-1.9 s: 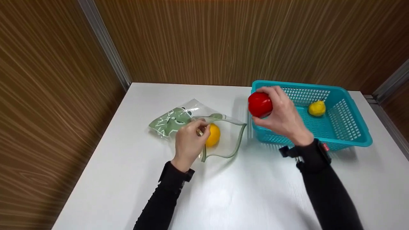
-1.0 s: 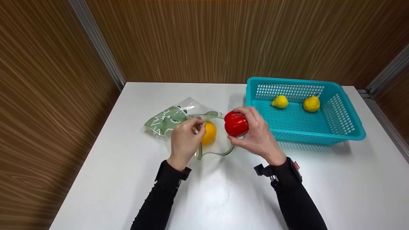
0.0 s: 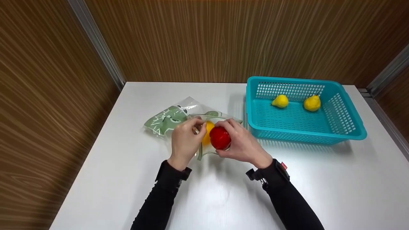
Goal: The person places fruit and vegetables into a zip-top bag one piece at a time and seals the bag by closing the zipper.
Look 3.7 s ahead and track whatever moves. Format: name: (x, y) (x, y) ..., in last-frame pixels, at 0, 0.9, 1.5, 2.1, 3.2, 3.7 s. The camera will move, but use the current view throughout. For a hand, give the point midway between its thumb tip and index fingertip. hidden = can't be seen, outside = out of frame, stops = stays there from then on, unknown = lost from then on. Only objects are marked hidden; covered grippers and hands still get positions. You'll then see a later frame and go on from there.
large orange-yellow fruit: (207, 132) (203, 126) (198, 121) (192, 118) stops
red bell pepper: (220, 137) (215, 138) (213, 136) (211, 133) stops
right hand: (219, 137) (215, 137) (212, 133) (216, 128) (242, 126) (274, 107)

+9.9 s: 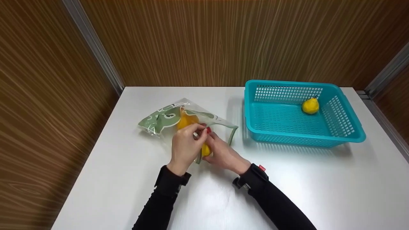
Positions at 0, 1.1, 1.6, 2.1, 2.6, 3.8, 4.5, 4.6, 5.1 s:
small yellow pear: (204, 150) hidden hidden (169, 132) stops
right hand: (204, 142) (204, 145) (218, 145) (243, 130) (293, 99) (307, 99) (305, 109) stops

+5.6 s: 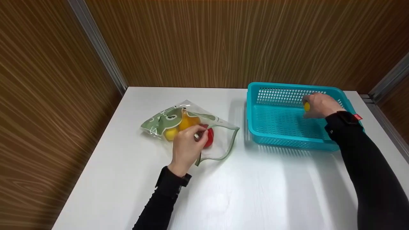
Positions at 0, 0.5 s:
plump yellow pear: (308, 106) (300, 96)
right hand: (306, 108) (298, 98)

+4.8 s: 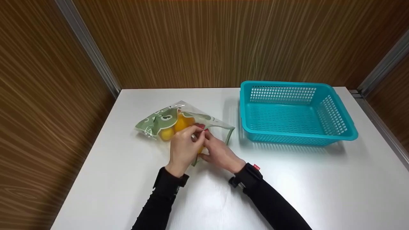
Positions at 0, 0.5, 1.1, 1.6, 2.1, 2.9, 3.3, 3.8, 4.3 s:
left hand: (207, 130) (207, 130) (206, 130) (205, 129) (208, 131) (207, 142) (207, 141) (204, 135) (203, 132)
right hand: (199, 143) (200, 147) (207, 147) (220, 151) (225, 157) (214, 176) (210, 167) (209, 156) (213, 152)

